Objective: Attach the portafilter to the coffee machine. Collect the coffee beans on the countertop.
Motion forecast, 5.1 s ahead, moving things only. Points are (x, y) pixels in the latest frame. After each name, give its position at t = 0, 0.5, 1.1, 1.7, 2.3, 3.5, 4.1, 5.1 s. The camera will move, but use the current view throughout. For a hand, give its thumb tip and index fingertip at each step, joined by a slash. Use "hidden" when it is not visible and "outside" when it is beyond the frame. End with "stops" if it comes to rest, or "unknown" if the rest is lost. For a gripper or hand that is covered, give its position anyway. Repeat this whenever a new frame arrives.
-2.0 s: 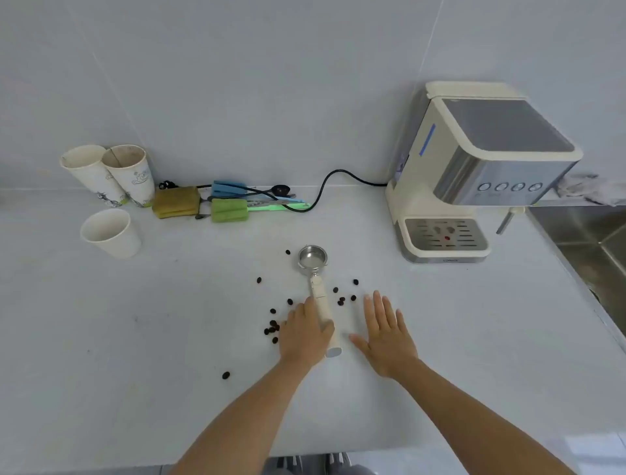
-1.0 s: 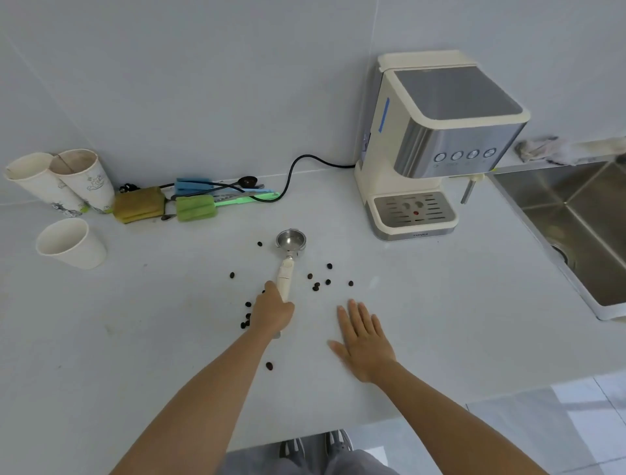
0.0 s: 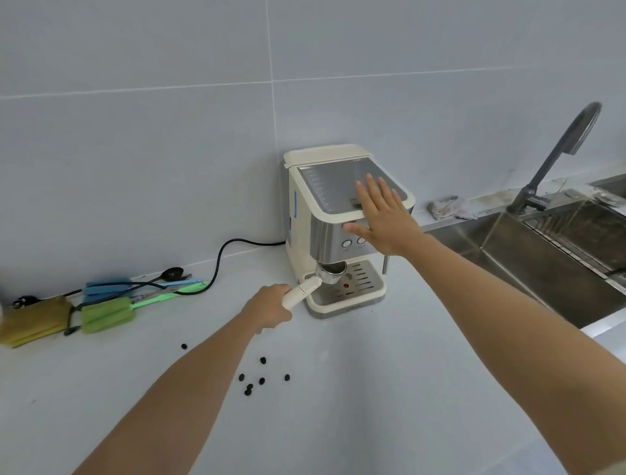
portafilter with cream handle: (304, 289) (311, 274) (305, 267) (326, 274) (347, 274) (352, 279) stops
left hand: (285, 314)/(290, 297) (295, 296)/(302, 282) (300, 281)/(308, 267) (325, 295)/(323, 277) (354, 296)/(341, 285) (338, 300)/(323, 279) (130, 425)/(92, 385) outside
right hand: (345, 223)/(360, 179) (347, 223)/(353, 190) (346, 225)/(353, 189) (346, 224)/(352, 188) (346, 224)/(352, 188) (341, 232)/(351, 197) (182, 381)/(204, 319) (249, 414)/(271, 358)

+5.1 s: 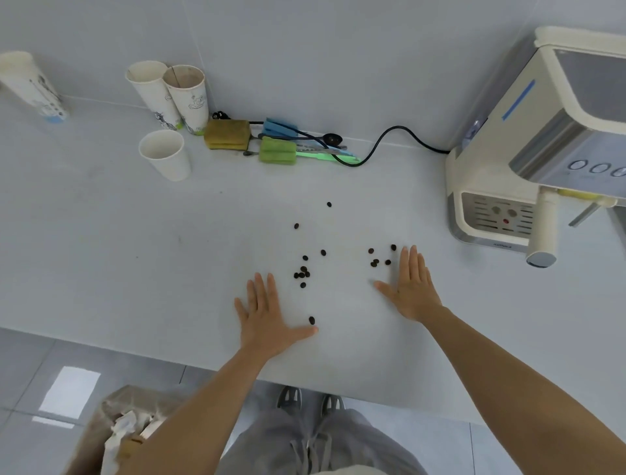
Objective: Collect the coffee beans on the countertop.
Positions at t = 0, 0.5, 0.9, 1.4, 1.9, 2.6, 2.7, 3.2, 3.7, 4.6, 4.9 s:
dark coffee beans: (328, 265) (327, 264) (331, 246) (339, 237) (339, 248) (334, 260) (332, 261) (347, 259) (350, 260) (331, 262) (326, 269)
left hand: (318, 326)/(266, 272) (327, 281)/(285, 238) (336, 246)/(313, 205) (346, 237)/(341, 206) (337, 264)/(340, 230) (297, 246)/(308, 249) (291, 248)/(307, 254) (291, 251)/(315, 262) (296, 255)/(320, 268) (321, 254)/(346, 253) (323, 258)/(349, 263)
right hand: (375, 281)/(407, 249) (368, 268)/(393, 241) (348, 245)/(367, 218) (341, 240)/(355, 215) (335, 254)/(345, 231) (318, 267)/(331, 233) (317, 262)/(329, 238) (335, 247)/(342, 257) (336, 236)/(346, 263) (303, 240)/(319, 264) (304, 242)/(309, 270)

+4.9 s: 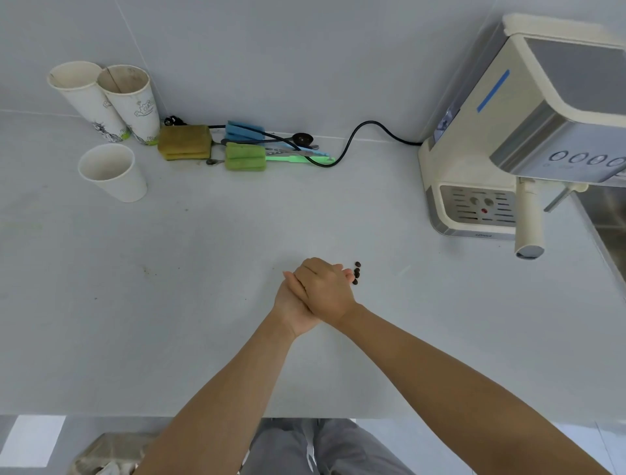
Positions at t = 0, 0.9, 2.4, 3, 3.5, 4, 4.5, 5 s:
dark coffee beans: (317, 285) (273, 308) (286, 310) (294, 310) (307, 307) (315, 311) (311, 308) (305, 312)
left hand: (312, 273)/(339, 274) (270, 287)/(299, 288) (285, 287)/(314, 294) (292, 287)/(322, 295) (305, 288)/(335, 292) (319, 295)/(325, 291) (309, 288)/(337, 290) (303, 291)/(332, 294)
right hand: (290, 260)/(299, 288) (354, 259)/(360, 255) (334, 259)/(348, 285) (342, 255)/(352, 286) (324, 250)/(339, 279) (311, 267)/(324, 294) (359, 292)/(358, 272) (374, 298)/(369, 296)

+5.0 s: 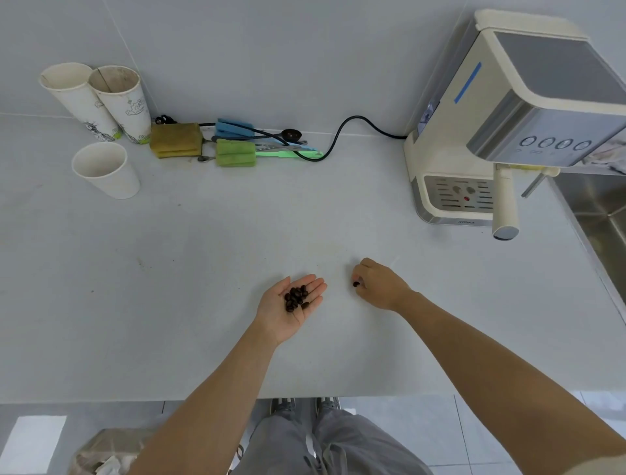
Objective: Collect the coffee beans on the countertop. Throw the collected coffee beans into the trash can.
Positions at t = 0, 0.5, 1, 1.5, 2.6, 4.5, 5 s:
dark coffee beans: (296, 298) (306, 300) (312, 303) (311, 303) (306, 296) outside outside
left hand: (294, 278)/(321, 279) (303, 282)/(332, 286) (311, 283)/(338, 289) (310, 283)/(337, 287) (305, 278)/(325, 276) unknown
right hand: (363, 284)/(358, 282) (369, 306)/(364, 298) (395, 294)/(377, 286) (374, 297)/(379, 283) (316, 286)/(311, 282) outside outside

